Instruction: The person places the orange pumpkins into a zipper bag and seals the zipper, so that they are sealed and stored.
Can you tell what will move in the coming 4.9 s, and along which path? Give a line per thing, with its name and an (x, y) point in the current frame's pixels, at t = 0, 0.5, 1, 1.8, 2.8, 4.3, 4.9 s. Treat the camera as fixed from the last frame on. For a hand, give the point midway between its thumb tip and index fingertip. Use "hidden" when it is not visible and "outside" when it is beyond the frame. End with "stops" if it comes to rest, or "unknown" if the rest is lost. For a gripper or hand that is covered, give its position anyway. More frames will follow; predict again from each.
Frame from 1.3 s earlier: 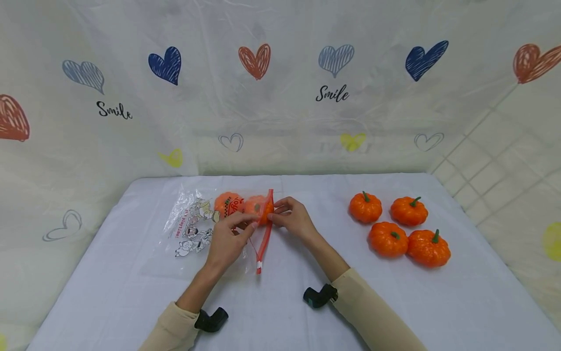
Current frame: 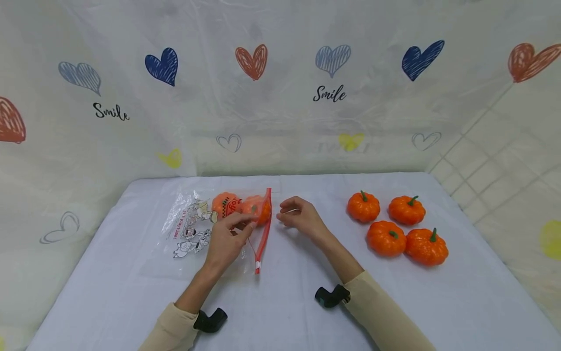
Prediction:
right hand: (287, 211) (295, 210) (303, 207) (314, 203) (334, 200) (366, 191) (371, 194)

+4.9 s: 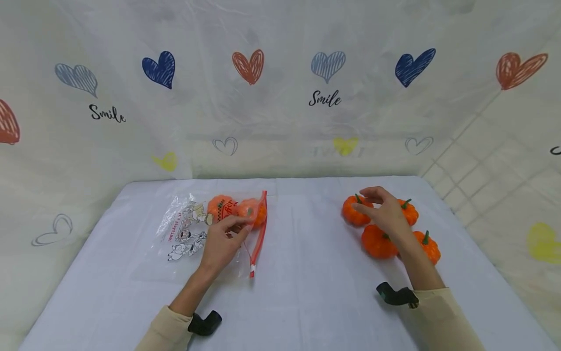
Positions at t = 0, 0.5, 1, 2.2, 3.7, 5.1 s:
small orange pumpkin: (357, 211) (357, 211) (358, 211) (344, 212) (327, 208) (307, 219)
right hand: (365, 198) (368, 200) (370, 205) (356, 209) (338, 206) (319, 217)

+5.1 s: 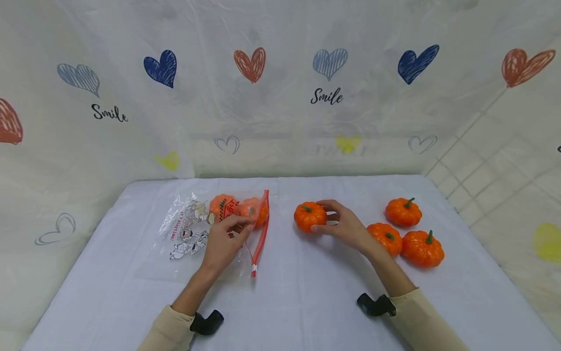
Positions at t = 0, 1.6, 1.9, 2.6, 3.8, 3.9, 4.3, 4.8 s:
small orange pumpkin: (309, 217) (296, 223) (293, 225) (288, 227) (283, 225) (283, 225) (282, 222) (279, 221)
right hand: (322, 215) (307, 222) (305, 223) (298, 225) (294, 224) (294, 223) (292, 221) (289, 221)

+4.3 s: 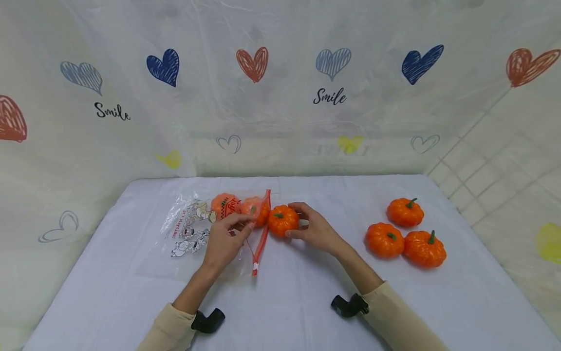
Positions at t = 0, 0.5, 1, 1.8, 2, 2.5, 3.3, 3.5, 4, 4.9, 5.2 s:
small orange pumpkin: (254, 211) (251, 209) (249, 208) (246, 207) (245, 207) (242, 206) (236, 205) (235, 205) (232, 205) stops
small orange pumpkin: (283, 221) (280, 221) (277, 219) (274, 218) (272, 218) (269, 218) (265, 217) (264, 216) (262, 215) (257, 214) (257, 213)
small orange pumpkin: (225, 207) (222, 207) (219, 207) (216, 207) (215, 208) (211, 208) (206, 210) (204, 211) (202, 212) (199, 214) (197, 213)
right hand: (294, 220) (290, 220) (289, 219) (287, 218) (286, 218) (280, 217) (280, 216) stops

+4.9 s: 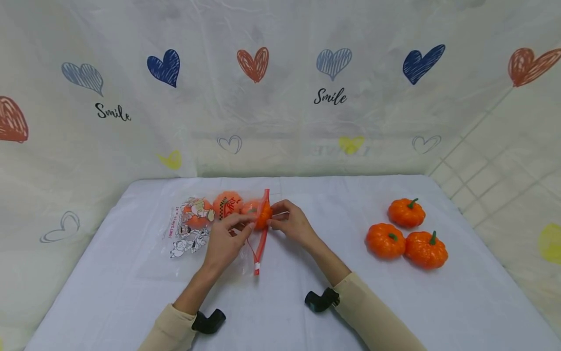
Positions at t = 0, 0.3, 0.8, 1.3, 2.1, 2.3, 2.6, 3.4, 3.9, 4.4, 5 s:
right hand: (276, 216) (276, 216) (274, 215) (272, 214) (286, 208) (291, 207) (298, 207) (320, 205) (334, 203) (347, 203) (360, 209)

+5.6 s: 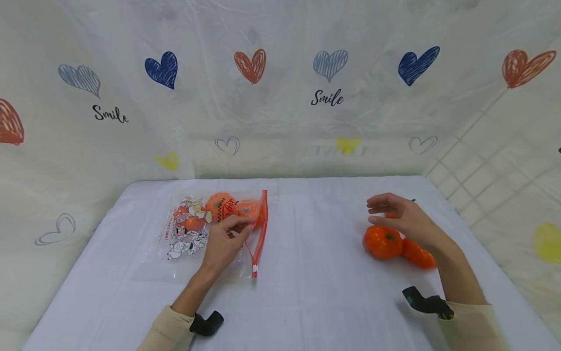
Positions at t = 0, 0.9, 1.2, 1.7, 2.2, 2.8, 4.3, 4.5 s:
small orange pumpkin: (383, 242) (383, 241) (382, 241) (370, 240) (360, 239) (350, 229) (320, 226) (315, 225)
right hand: (377, 211) (396, 233) (394, 236) (383, 236) (371, 237) (360, 226) (333, 223) (329, 223)

